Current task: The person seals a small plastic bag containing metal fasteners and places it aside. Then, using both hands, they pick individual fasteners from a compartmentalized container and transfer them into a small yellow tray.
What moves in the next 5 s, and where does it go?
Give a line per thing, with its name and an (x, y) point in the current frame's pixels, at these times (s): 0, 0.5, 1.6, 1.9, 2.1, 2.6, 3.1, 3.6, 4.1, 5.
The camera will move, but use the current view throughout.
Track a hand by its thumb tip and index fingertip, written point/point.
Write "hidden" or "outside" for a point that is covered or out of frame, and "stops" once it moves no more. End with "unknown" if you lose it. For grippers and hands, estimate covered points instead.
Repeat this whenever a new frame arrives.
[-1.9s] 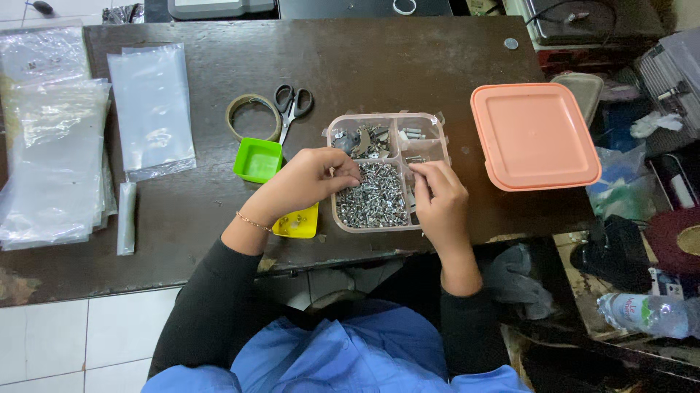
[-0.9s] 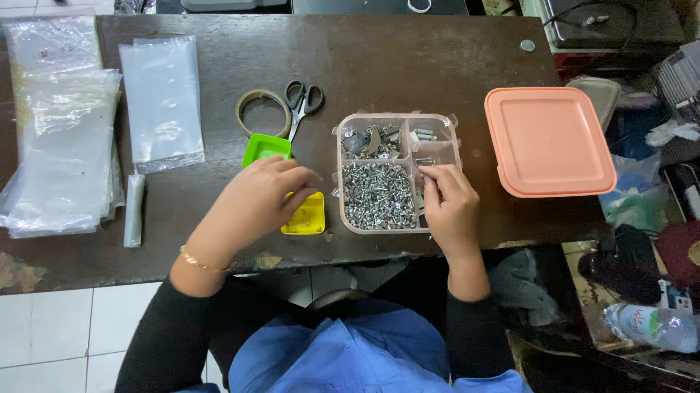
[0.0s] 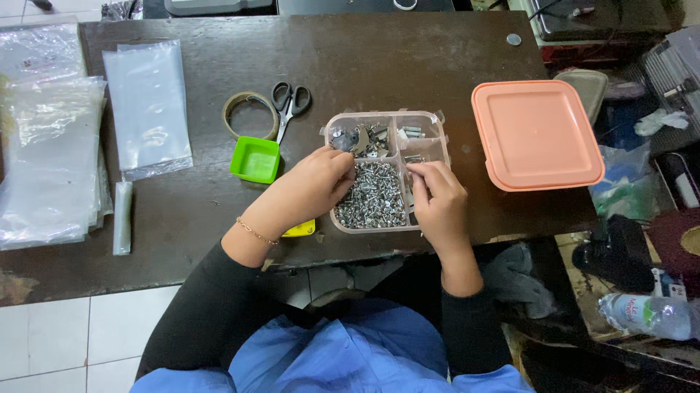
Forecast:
left hand: (348, 186)/(346, 180) (343, 195)/(346, 191) (353, 206)/(353, 205) (358, 200)/(359, 207) (360, 201)/(359, 204) (355, 199)/(354, 198) (346, 208)/(339, 204) (285, 218)/(280, 213) (287, 218)/(288, 214) (351, 260)/(364, 244)
right hand: (417, 173)/(407, 170) (417, 172)/(407, 169) (417, 172)/(408, 169) (416, 172)/(406, 170) (414, 174)/(405, 171) (387, 193)/(387, 190) (388, 194)/(387, 193) (392, 195)/(391, 194) (392, 189)/(387, 188) (375, 184)/(369, 183)

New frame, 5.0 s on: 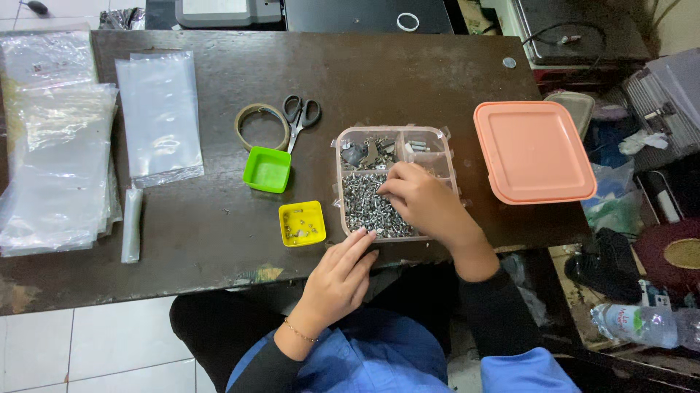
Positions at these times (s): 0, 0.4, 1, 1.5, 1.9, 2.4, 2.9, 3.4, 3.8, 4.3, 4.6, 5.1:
right hand: (387, 195)/(381, 195) (381, 196)/(384, 194) (383, 196)/(384, 193) (375, 197)/(383, 193) (366, 194)/(377, 193) (374, 197)/(378, 193) (373, 188)/(380, 185) (370, 195)/(372, 195) (373, 195)/(374, 195) (373, 195)/(375, 195) (377, 195)/(376, 194) (372, 200)/(373, 200)

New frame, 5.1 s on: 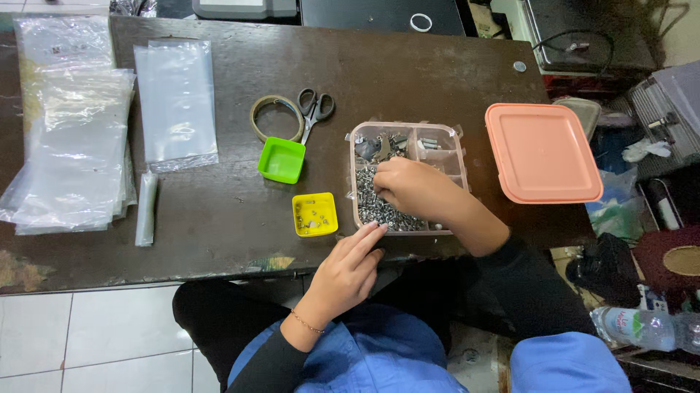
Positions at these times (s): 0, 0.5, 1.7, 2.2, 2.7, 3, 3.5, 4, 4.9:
left hand: (376, 259)/(385, 252) (376, 259)/(384, 252) (264, 223)/(268, 209) (355, 195)/(360, 188) (368, 182)/(369, 180) (363, 183)/(365, 181) (360, 185)/(359, 183) (360, 191)/(361, 187) (308, 175)/(314, 172)
right hand: (384, 194)/(385, 194) (389, 191)/(389, 188) (319, 212)/(319, 209) (397, 185)/(398, 184) (395, 197)/(396, 195) (395, 199)/(395, 194) (394, 199)/(398, 194) (398, 195)/(403, 191) (326, 203)/(324, 204)

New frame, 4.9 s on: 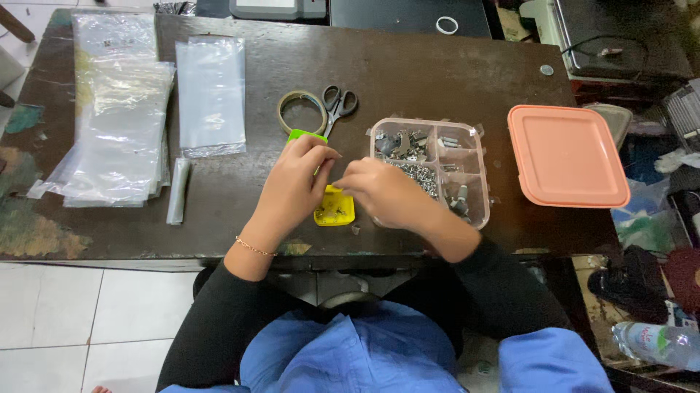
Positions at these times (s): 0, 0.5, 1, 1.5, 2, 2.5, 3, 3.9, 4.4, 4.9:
left hand: (329, 164)/(335, 161) (382, 182)/(383, 180) (380, 184)/(384, 181) (379, 183)/(384, 182) (377, 178)/(385, 179) (351, 153)/(366, 150) (386, 187)/(390, 178) (383, 187)/(387, 180) (365, 169)/(376, 164) (345, 168)/(358, 152)
right hand: (344, 192)/(343, 193) (411, 178)/(410, 179) (412, 177)/(415, 175) (414, 177)/(416, 171) (400, 186)/(400, 177) (339, 210)/(346, 214) (415, 187)/(413, 184) (412, 188)/(412, 186) (393, 183)/(391, 183) (362, 198)/(351, 201)

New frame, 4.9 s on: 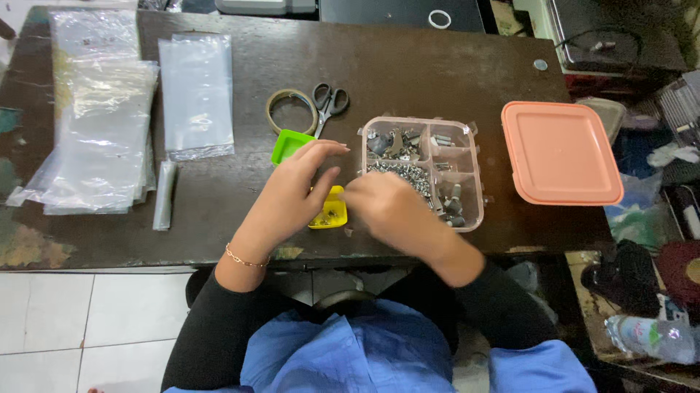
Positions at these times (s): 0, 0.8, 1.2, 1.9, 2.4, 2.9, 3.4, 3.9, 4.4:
clear compartment box of metal fasteners: (421, 174) (421, 174) (421, 174) (421, 174) (386, 181) stops
small yellow tray: (328, 209) (328, 209) (328, 209) (329, 198) (308, 179) (302, 167) stops
left hand: (335, 171)/(349, 155) (377, 248)/(386, 224) (379, 237)/(389, 222) (340, 227)/(321, 180) (310, 217)/(299, 178) (302, 224)/(290, 179) (305, 222)/(296, 185) (368, 218)/(368, 201) (368, 217)/(366, 204)
right hand: (354, 201)/(343, 204) (433, 199)/(422, 187) (434, 197)/(430, 194) (425, 201)/(422, 200) (387, 206)/(384, 201) (385, 213)/(384, 209) (380, 211)/(377, 207) (384, 205)/(386, 206) (398, 196)/(398, 197)

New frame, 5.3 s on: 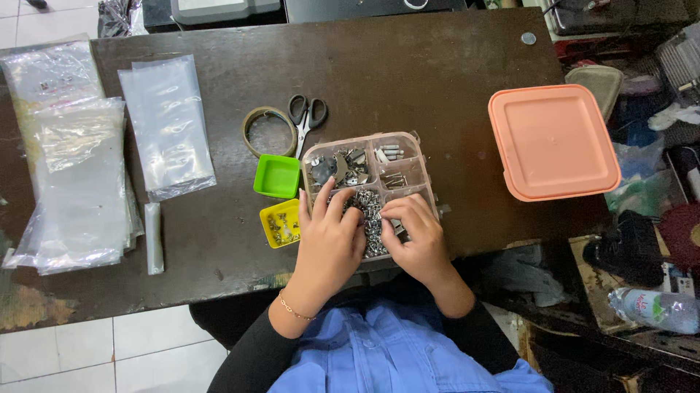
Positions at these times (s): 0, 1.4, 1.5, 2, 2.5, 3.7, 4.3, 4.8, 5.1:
left hand: (359, 231)/(355, 225) (320, 220)/(326, 213) (350, 221)/(354, 220) (369, 218)/(368, 212) (354, 206)/(354, 202) (356, 219)/(353, 212) (272, 234)/(272, 227) (348, 220)/(344, 212) (353, 216)/(351, 213)
right hand: (384, 217)/(383, 220) (386, 195)/(376, 193) (389, 204)/(380, 203) (387, 207)/(382, 209) (382, 221)/(384, 221) (357, 216)/(356, 216) (386, 202)/(385, 198) (369, 207)/(364, 207) (370, 210)/(367, 208)

